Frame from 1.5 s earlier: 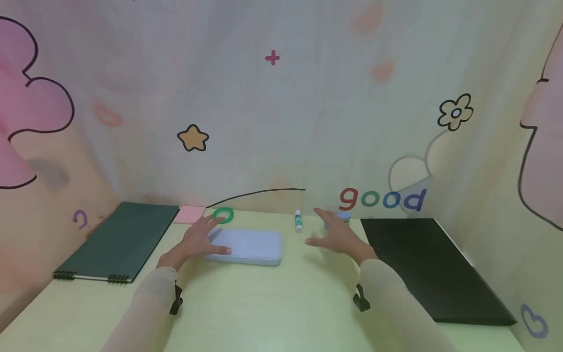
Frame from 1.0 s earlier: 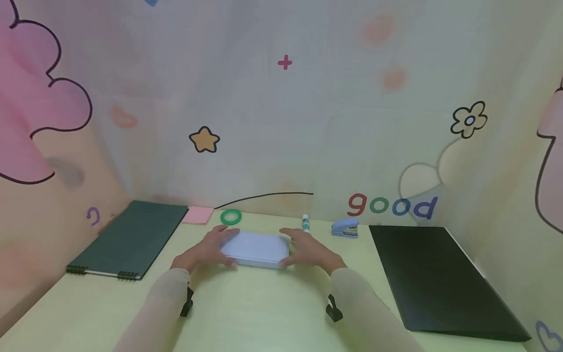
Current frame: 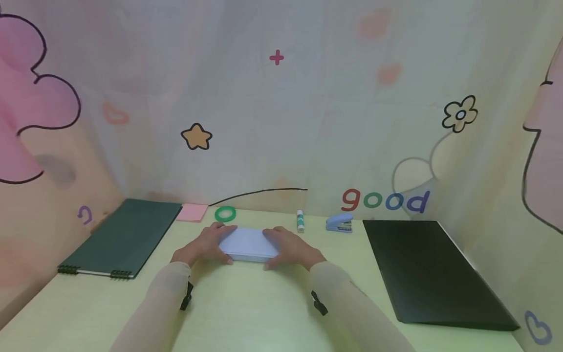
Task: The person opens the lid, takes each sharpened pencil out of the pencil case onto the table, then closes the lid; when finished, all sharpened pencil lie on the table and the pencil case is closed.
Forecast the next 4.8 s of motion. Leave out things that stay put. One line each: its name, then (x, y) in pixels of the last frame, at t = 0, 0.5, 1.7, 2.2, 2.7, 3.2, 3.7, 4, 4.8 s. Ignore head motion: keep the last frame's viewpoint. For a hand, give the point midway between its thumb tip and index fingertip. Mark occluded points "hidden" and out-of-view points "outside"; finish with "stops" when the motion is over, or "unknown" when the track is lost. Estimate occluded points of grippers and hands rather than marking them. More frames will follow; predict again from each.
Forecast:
lavender pencil case: (249, 243) (248, 244) (249, 242) (248, 241) (249, 234) (251, 232) stops
left hand: (241, 239) (241, 239) (236, 232) (227, 227) (227, 226) (234, 230) (239, 235) stops
right hand: (267, 244) (267, 244) (272, 228) (275, 216) (281, 200) (285, 196) (286, 198) (285, 198) (263, 226)

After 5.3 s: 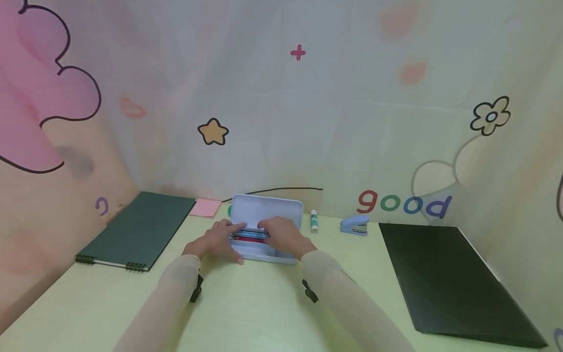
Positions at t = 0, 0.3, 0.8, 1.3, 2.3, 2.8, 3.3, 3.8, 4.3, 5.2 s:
light blue pencil: (259, 235) (259, 234) (259, 234) (258, 233) (321, 239) (343, 246) stops
right hand: (265, 231) (266, 233) (263, 232) (263, 232) (323, 236) (341, 243) (341, 245) (331, 233) (284, 228) (267, 231)

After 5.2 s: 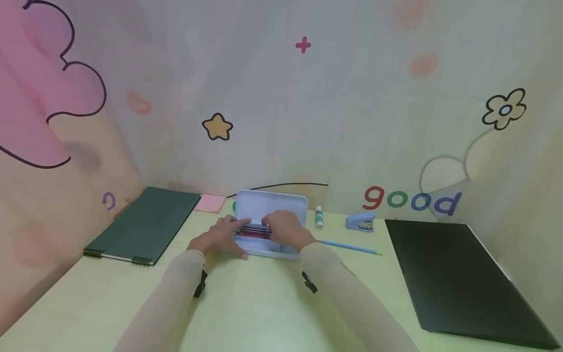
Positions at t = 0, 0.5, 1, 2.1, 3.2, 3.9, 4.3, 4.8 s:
black pencil: (262, 231) (263, 230) (264, 231) (269, 231) (341, 248) (350, 251) stops
right hand: (271, 227) (270, 228) (271, 229) (275, 230) (340, 245) (352, 249) (353, 246) (352, 243)

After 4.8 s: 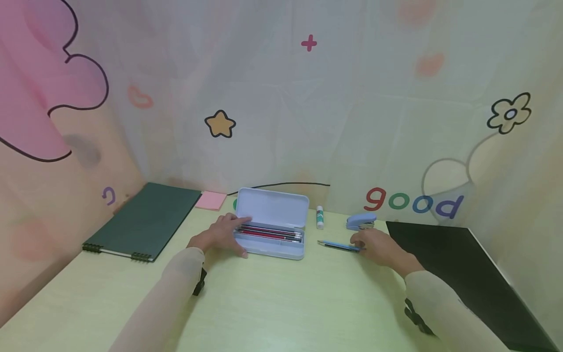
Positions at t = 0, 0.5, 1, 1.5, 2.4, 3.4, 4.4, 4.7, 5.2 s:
right hand: (352, 244) (352, 243) (323, 232) (277, 231) (269, 228) (275, 228) stops

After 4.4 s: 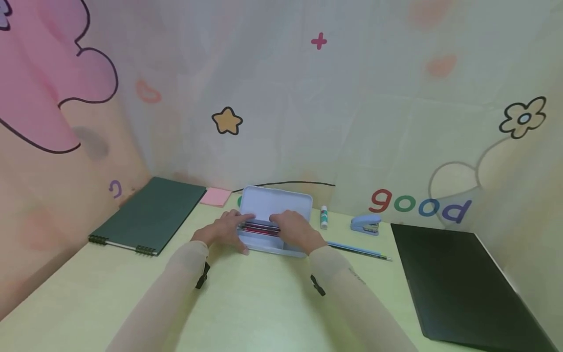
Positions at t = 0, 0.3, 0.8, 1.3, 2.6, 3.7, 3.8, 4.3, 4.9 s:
red pencil: (269, 232) (271, 232) (272, 230) (272, 229) (311, 235) (354, 255) stops
right hand: (277, 225) (281, 227) (279, 228) (278, 227) (312, 233) (355, 252) (355, 251) (357, 251) (358, 245)

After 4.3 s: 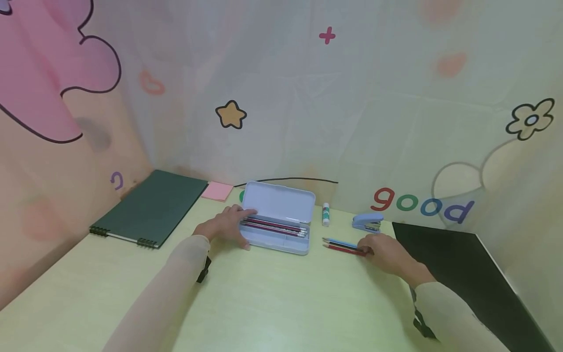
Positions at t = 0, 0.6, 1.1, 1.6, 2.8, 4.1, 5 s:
gray striped pencil: (274, 224) (274, 224) (274, 224) (274, 224) (270, 225) (274, 223) (309, 232)
right hand: (359, 249) (360, 243) (343, 234) (291, 225) (280, 223) (278, 220) (312, 229)

